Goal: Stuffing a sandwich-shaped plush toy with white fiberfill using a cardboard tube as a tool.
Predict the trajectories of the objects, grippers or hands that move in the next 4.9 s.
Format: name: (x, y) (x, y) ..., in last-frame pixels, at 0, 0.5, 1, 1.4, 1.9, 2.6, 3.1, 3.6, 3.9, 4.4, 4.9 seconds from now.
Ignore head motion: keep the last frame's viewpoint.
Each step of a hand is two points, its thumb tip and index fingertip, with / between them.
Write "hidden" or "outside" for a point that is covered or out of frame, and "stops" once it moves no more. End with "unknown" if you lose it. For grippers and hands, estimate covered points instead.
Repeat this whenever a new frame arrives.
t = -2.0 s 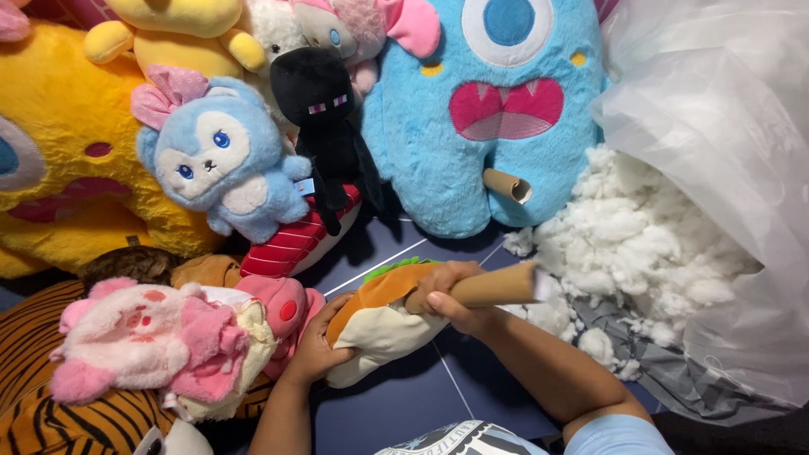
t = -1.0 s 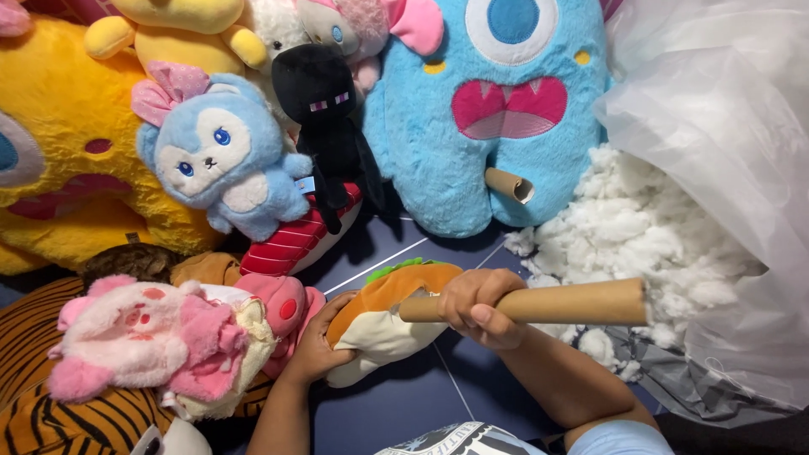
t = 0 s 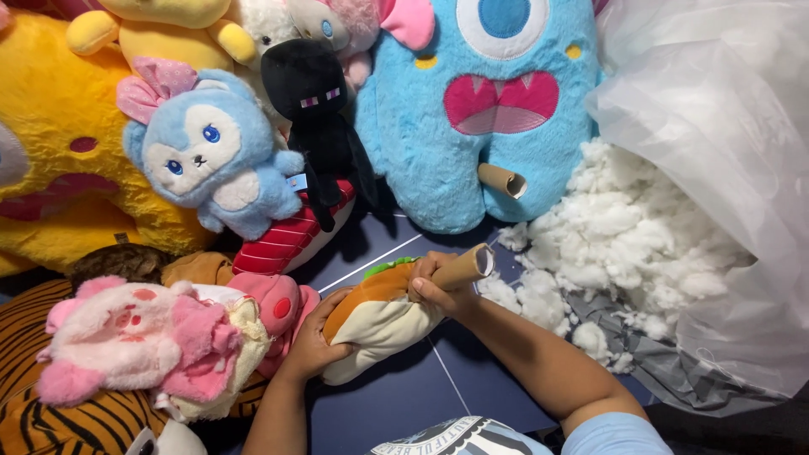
long cardboard tube: (453, 273) (459, 268) (482, 287) (477, 286) (494, 293) (456, 265) (472, 302) (506, 293) (457, 271) (476, 309) (510, 312)
right hand: (412, 282)/(427, 286) (417, 279)/(432, 283) (435, 290)/(448, 298) (427, 287)/(442, 296) (442, 293)/(453, 302) (420, 272)/(434, 281) (421, 303)/(437, 309) (455, 291)/(464, 299) (414, 278)/(430, 285) (425, 311)/(439, 318) (458, 312)/(468, 316)

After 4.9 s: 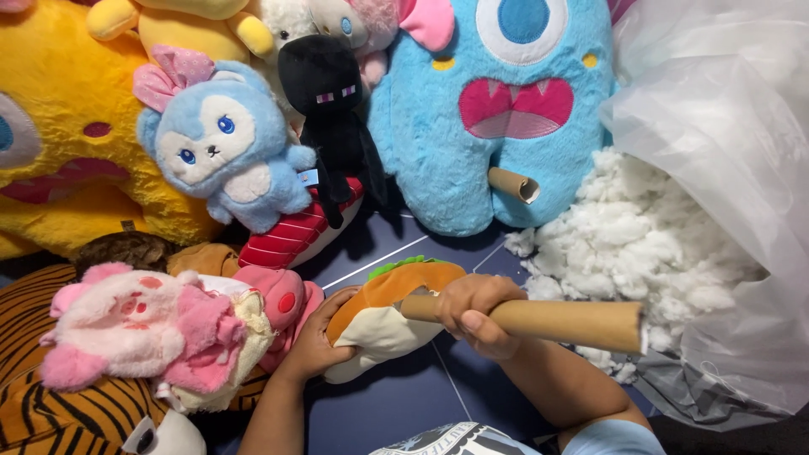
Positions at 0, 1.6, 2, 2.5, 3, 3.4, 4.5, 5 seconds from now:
long cardboard tube: (518, 317) (439, 433) (573, 331) (485, 297) (463, 295) (468, 305) (491, 310) (467, 288)
right hand: (466, 315)/(476, 320) outside/(578, 447) (522, 333)/(519, 336) (438, 296)/(448, 306) (421, 298)/(432, 310) (423, 299)/(430, 310) (445, 305)/(452, 316) (429, 289)/(440, 298)

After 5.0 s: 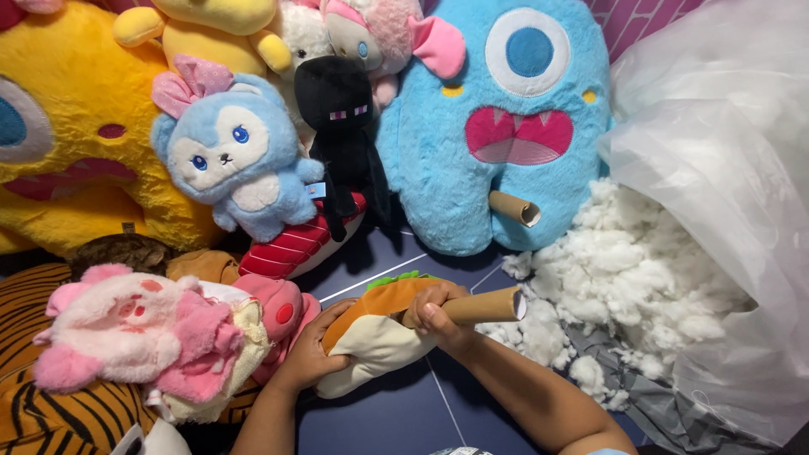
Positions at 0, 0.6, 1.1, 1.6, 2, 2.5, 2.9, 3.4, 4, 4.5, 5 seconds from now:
long cardboard tube: (464, 310) (523, 333) (461, 320) (467, 312) (470, 312) (491, 324) (501, 323) (522, 347) (456, 313) (486, 302) (503, 330)
right hand: (427, 308)/(437, 319) (473, 322)/(476, 332) (426, 320)/(435, 330) (430, 310)/(439, 320) (433, 307)/(443, 319) (454, 320)/(458, 331) (460, 320)/(466, 332) (473, 340)/(478, 350) (416, 313)/(428, 331) (441, 297)/(453, 317) (452, 318)/(462, 333)

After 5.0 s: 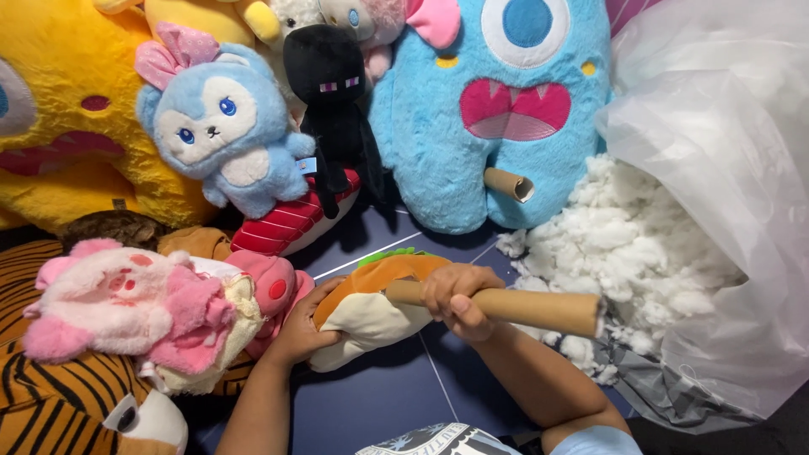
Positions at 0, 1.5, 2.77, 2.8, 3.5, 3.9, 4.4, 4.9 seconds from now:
long cardboard tube: (490, 303) (396, 294) (412, 314) (414, 308) (448, 253) (400, 333) (431, 275) (441, 250)
left hand: (344, 338)/(348, 282) (396, 353)/(385, 331) (360, 356)/(343, 362) (360, 355)/(344, 363) (358, 361)/(327, 354) (328, 352)/(313, 352) (336, 363)/(324, 369) (341, 373)/(330, 379)
right hand: (441, 292)/(450, 307) (365, 298)/(372, 271) (376, 318)/(366, 284) (378, 311)/(370, 276) (413, 245)/(418, 220) (366, 339)/(355, 307) (394, 272)/(394, 244) (407, 247)/(410, 216)

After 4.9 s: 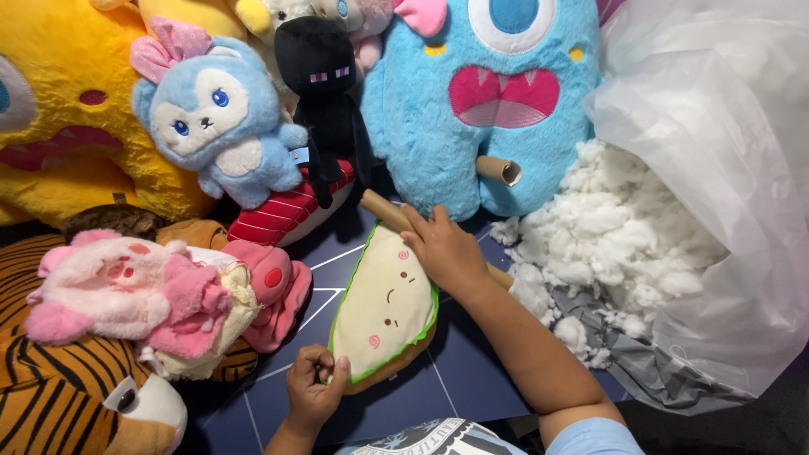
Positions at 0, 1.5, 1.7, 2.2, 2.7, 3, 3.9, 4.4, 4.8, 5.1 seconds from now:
sandwich-shaped plush toy: (384, 303) (390, 329) (392, 330) (369, 296) (363, 317) (363, 317) (367, 321) (370, 319) stops
long cardboard tube: (436, 240) (449, 325) (479, 295) (483, 279) (410, 314) (398, 272) (406, 327) (405, 281) (409, 244) (403, 308)
left hand: (340, 361)/(329, 367) (384, 246)/(372, 245) (381, 249)/(372, 246) (361, 373)/(357, 367) (368, 394)/(372, 392) (364, 394)/(370, 398) (377, 401)/(360, 387) (379, 398)/(378, 380) stops
right hand: (403, 237)/(405, 207) (443, 342)/(421, 312) (481, 309)/(467, 271) (485, 298)/(482, 251) (390, 322)/(367, 305) (375, 282)/(358, 260) (389, 339)/(359, 320) (380, 289)/(363, 269) (379, 248)/(369, 221) (373, 316)/(354, 293)

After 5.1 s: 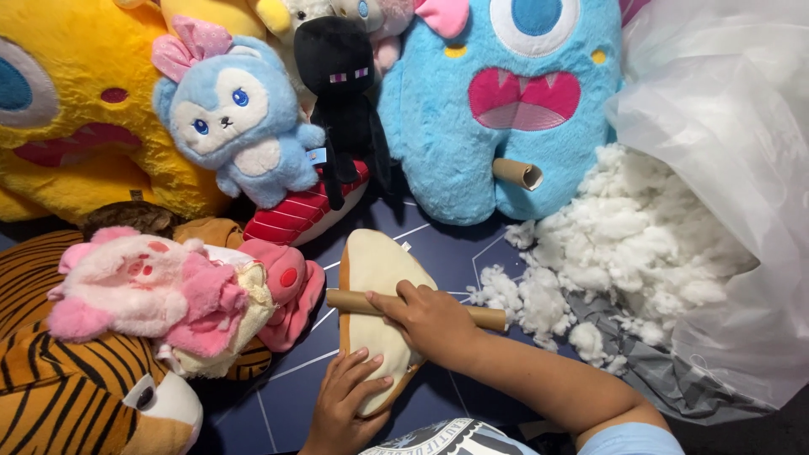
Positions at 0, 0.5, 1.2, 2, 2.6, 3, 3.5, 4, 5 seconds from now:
sandwich-shaped plush toy: (384, 316) (384, 317) (385, 315) (377, 310) (367, 313) (366, 314) (357, 345) (379, 349) hidden
long cardboard tube: (416, 310) (420, 246) (411, 255) (426, 239) (426, 302) (425, 251) (425, 280) (427, 294) (433, 285)
left hand: (389, 399)/(388, 381) (390, 399)/(378, 381) (382, 396)/(376, 382) (363, 394)/(344, 375) (343, 374)/(319, 349) (346, 381)/(323, 349) (333, 440)/(325, 384) (351, 386)/(313, 340) unknown
right hand: (387, 317)/(368, 294) (389, 250)/(381, 222) (385, 258)/(375, 234) (405, 240)/(399, 212) (406, 309)/(389, 281) (416, 250)/(413, 223) (429, 251)/(397, 260) (433, 260)/(397, 267) (428, 264)/(400, 253)

